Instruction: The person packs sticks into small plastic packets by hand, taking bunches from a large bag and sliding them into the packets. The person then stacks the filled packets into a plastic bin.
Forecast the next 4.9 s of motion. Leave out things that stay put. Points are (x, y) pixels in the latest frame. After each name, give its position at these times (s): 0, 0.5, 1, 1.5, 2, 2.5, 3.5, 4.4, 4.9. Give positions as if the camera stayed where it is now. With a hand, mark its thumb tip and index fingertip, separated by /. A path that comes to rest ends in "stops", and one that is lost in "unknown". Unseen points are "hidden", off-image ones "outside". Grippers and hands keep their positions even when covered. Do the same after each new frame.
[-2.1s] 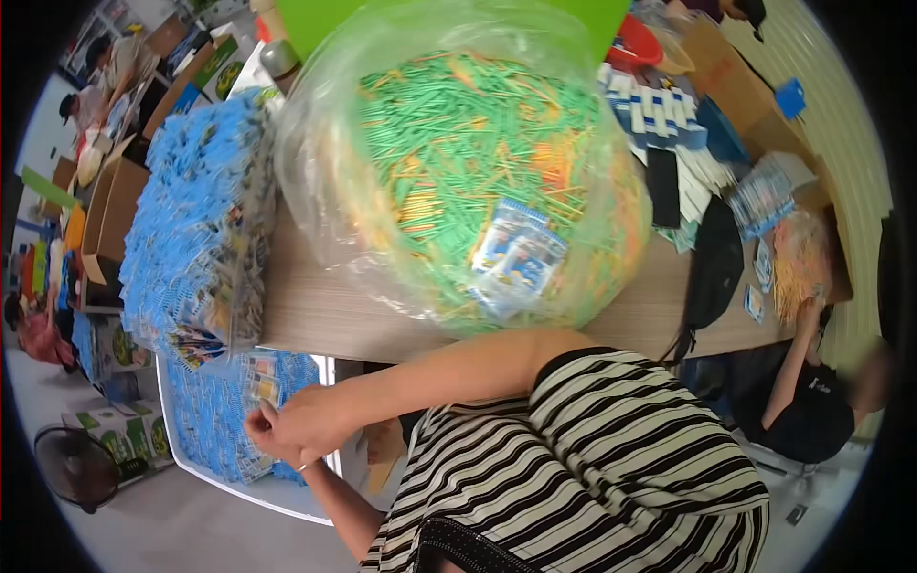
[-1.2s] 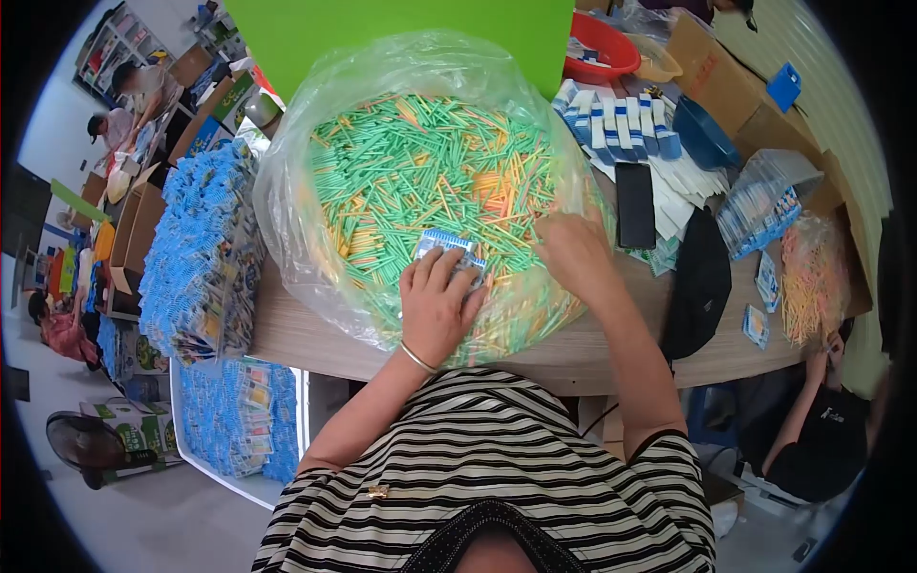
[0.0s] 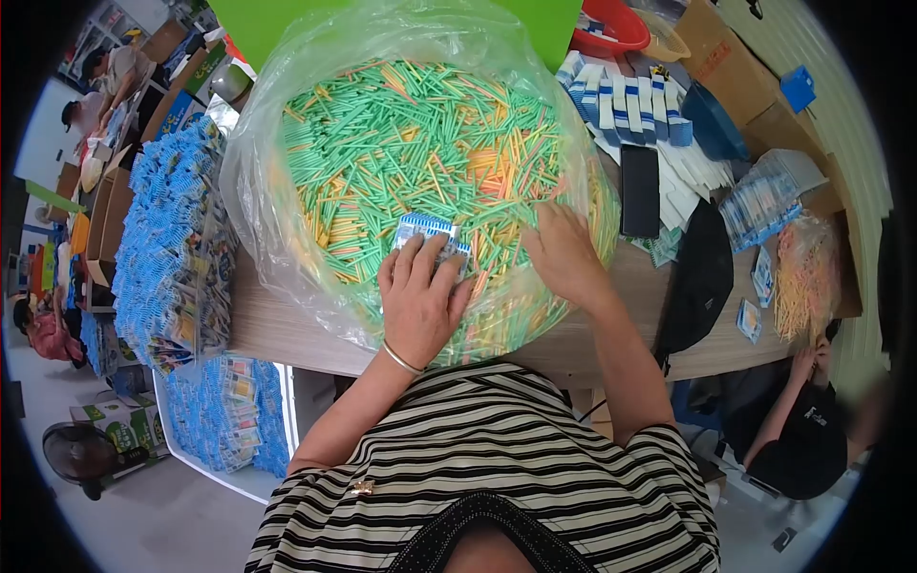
blue and white plastic packet: (433, 241) (433, 241) (433, 241) (433, 241) (433, 241) (433, 241) (450, 247) (439, 280) (437, 282)
bunch of colored sticks: (533, 218) (497, 188) (530, 178) (548, 180) (495, 172) (511, 203) (573, 199) (488, 250) (455, 230)
left hand: (465, 285)/(459, 261) (488, 173)/(490, 176) (465, 159)/(461, 153) (485, 198)/(487, 209) (483, 189)/(478, 193) (438, 174)/(497, 175) (469, 246)/(447, 230) (437, 269)/(422, 276) (445, 269)/(429, 272)
right hand: (529, 235)/(536, 219) (493, 204)/(498, 196) (561, 112)/(533, 124) (579, 129)/(550, 135) (513, 140)/(481, 144) (475, 189)/(487, 188) (575, 164)/(543, 160) (457, 262)/(458, 255) (461, 168)/(409, 198)

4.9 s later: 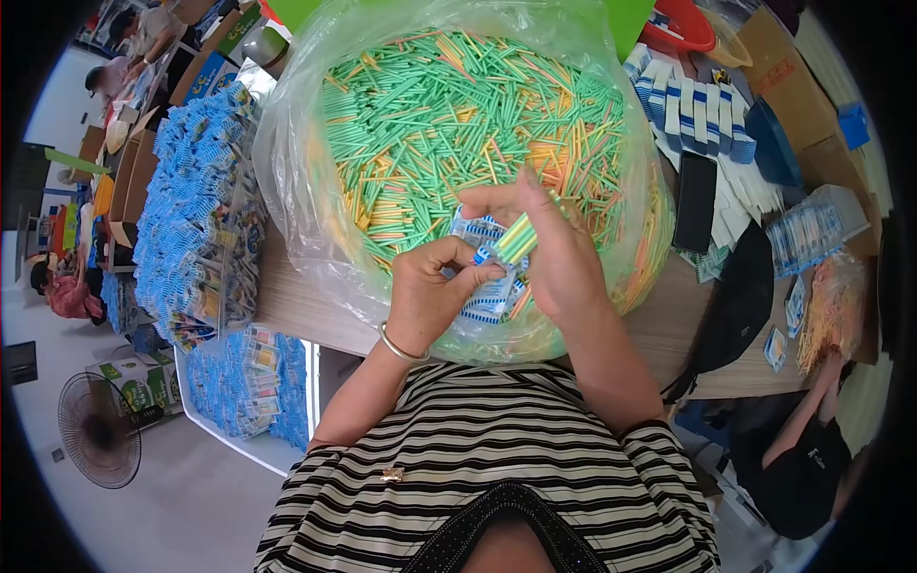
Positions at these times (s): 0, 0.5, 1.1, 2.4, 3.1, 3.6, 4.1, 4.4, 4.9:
blue and white plastic packet: (487, 284) (489, 279) (489, 279) (393, 227) stops
bunch of colored sticks: hidden hidden hidden hidden hidden (567, 187) (583, 176) (569, 177) (578, 196)
left hand: (496, 269)/(479, 271) (495, 261)/(481, 259) (492, 251)/(497, 240) (371, 212)/(370, 190) (436, 216)/(430, 181) (500, 215)/(498, 183) (527, 191)/(556, 174) (557, 213)/(562, 193) (509, 182)/(545, 177)
right hand: (533, 171)/(468, 194) (542, 192)/(483, 205) (486, 223)/(473, 213) (544, 240)/(556, 197) (559, 203)/(570, 180) (555, 186)/(565, 186) (573, 147)/(551, 155) (583, 145)/(551, 144) (540, 163)/(551, 180)

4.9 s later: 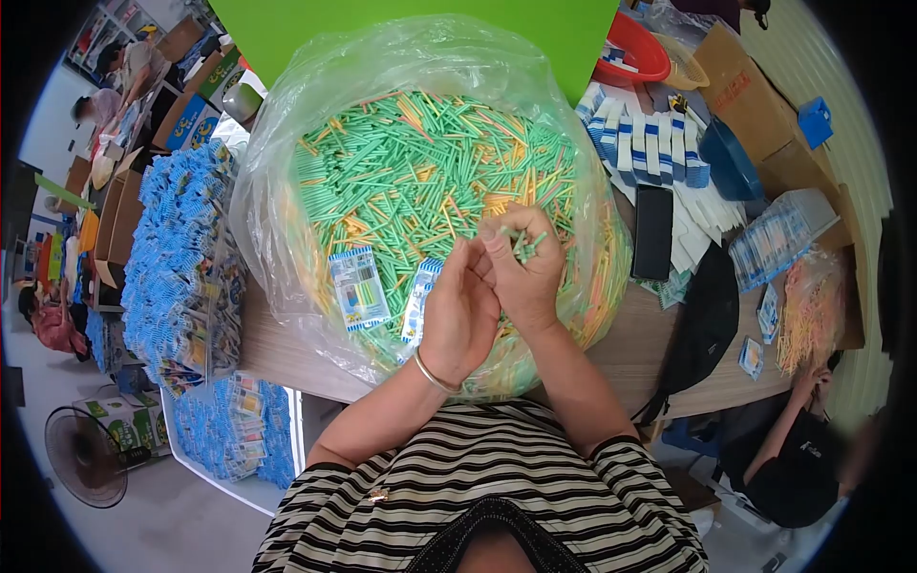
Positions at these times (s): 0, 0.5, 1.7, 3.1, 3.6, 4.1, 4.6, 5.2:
blue and white plastic packet: (418, 305) (418, 305) (449, 317) (447, 328) (449, 328) (454, 318) (449, 318) (432, 307)
bunch of colored sticks: (524, 248) (525, 252) (512, 274) (471, 287) (477, 284) (484, 273) (480, 274) (440, 294)
left hand: (461, 241)/(494, 233) (467, 242)/(459, 213) (451, 304)/(423, 301) (451, 319)/(437, 316) (456, 318)/(447, 314) (452, 296)/(450, 284) (445, 306)/(451, 288) (405, 303)/(410, 272)
right hand: (487, 221)/(499, 235) (481, 239)/(479, 229) (473, 268)/(476, 254) (481, 232)/(430, 255) (489, 231)/(440, 255) (472, 246)/(430, 270) (452, 264)/(429, 267) (474, 298)/(466, 281)

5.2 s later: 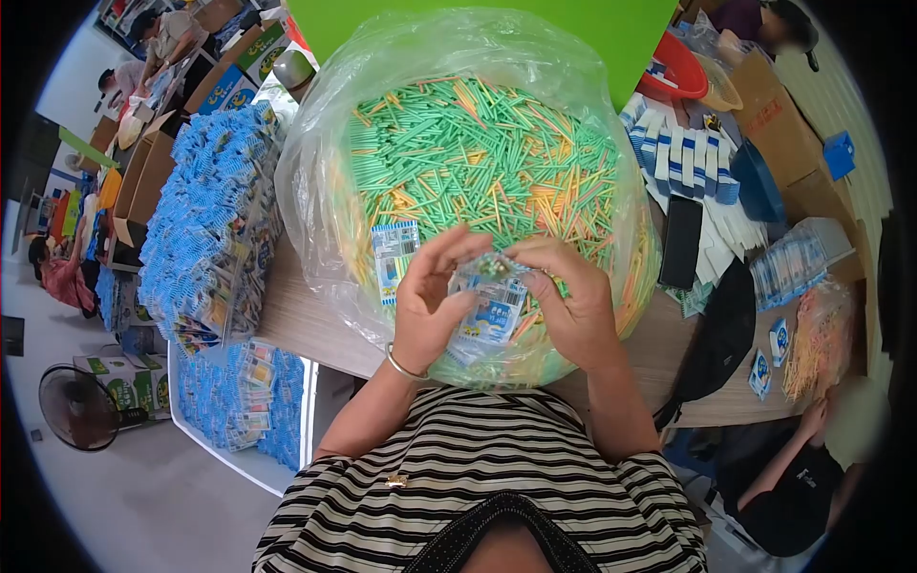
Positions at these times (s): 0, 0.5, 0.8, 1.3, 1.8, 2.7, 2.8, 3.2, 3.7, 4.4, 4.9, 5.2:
blue and white plastic packet: (486, 279) (409, 276) (401, 258) stops
bunch of colored sticks: hidden hidden hidden hidden (532, 224) (581, 219) (572, 230) (575, 233) (588, 249) (559, 269) (527, 268) (533, 268)
left hand: (458, 273)/(466, 243) (422, 279)/(419, 270) (403, 257)/(395, 255) (407, 255)/(389, 235) (519, 223)/(517, 199) (520, 207)/(555, 203) (512, 204)/(555, 203) (505, 208)/(551, 210) (475, 287)/(456, 280) (484, 294)/(476, 294) (507, 304)/(479, 304) (500, 306)/(484, 305)
right hand: (525, 276)/(519, 259) (562, 260)/(563, 237) (605, 203)/(589, 176) (604, 203)/(590, 180) (526, 237)/(520, 239) (547, 205)/(549, 221) (540, 210)/(544, 225) (543, 207)/(533, 201) (557, 220)/(543, 222) (525, 259)/(512, 265) (538, 212)/(476, 231) (537, 220)/(484, 240)

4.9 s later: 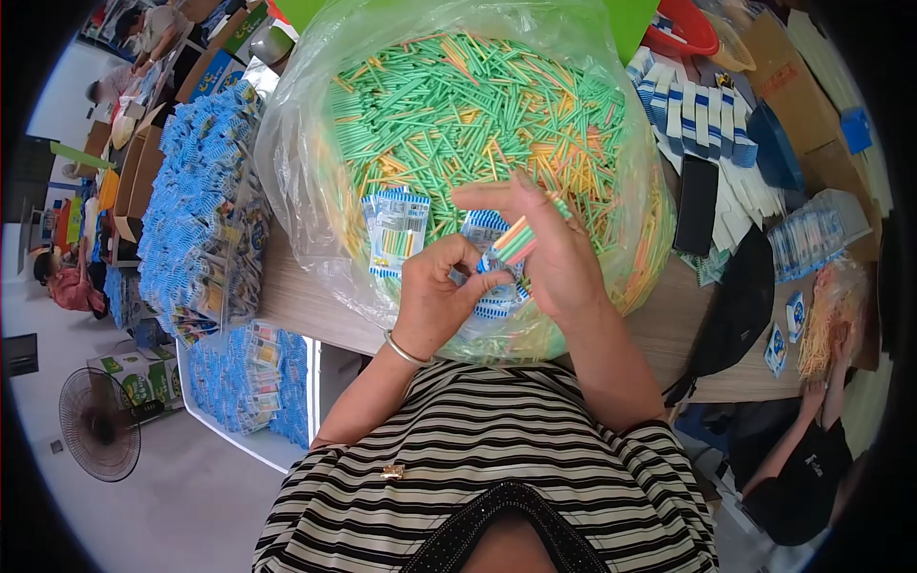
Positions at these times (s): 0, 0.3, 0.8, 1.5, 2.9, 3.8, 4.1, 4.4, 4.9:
blue and white plastic packet: (494, 282) (499, 278) (499, 285) (500, 277) (496, 279) (484, 268) (480, 258) (464, 251) (461, 270)
bunch of colored sticks: (524, 235) (532, 234) (542, 245) (542, 242) (537, 241) hidden hidden hidden hidden
left hand: (507, 274)/(476, 274) (500, 276)/(482, 275) (505, 276)/(496, 271) (500, 262)/(500, 252) (489, 254)/(494, 243) (485, 242)/(494, 237) (472, 237)/(489, 234) (459, 237)/(478, 225) (461, 241)/(475, 229)
right hand: (534, 171)/(465, 195) (534, 181)/(476, 204) (558, 183)/(484, 213) (534, 202)/(478, 226) (509, 215)/(483, 217) (497, 209)/(471, 170) (485, 258)/(481, 197) (509, 258)/(505, 220) (500, 264)/(488, 237)

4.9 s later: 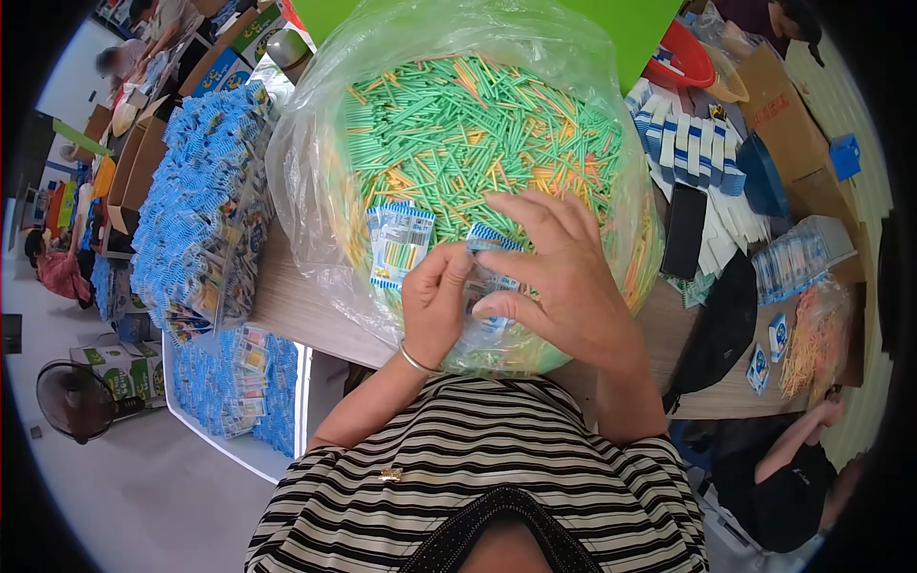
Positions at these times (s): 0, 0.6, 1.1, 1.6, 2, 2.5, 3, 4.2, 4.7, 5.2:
blue and white plastic packet: (486, 279) (405, 235) (400, 227) (406, 236) stops
bunch of green sticks: hidden hidden hidden (451, 123) (456, 156) (495, 118) (514, 154) (510, 177) (561, 202) (555, 228)
left hand: (467, 256)/(480, 246) (402, 244)/(391, 218) (411, 240)/(386, 203) (403, 239)/(378, 202) (445, 156)/(440, 139) (421, 128)/(396, 92) (437, 148)/(491, 144) (508, 179)/(511, 182) (491, 284)/(463, 264) (481, 276)/(461, 259)
right hand: (506, 279)/(497, 254) (507, 209)/(508, 175) (426, 167)/(433, 140) (445, 140)/(450, 121) (445, 182)/(448, 187) (476, 121)/(468, 134) (478, 155)/(482, 151) (473, 170)/(483, 167) (528, 173)/(512, 189) (523, 213)/(517, 216)

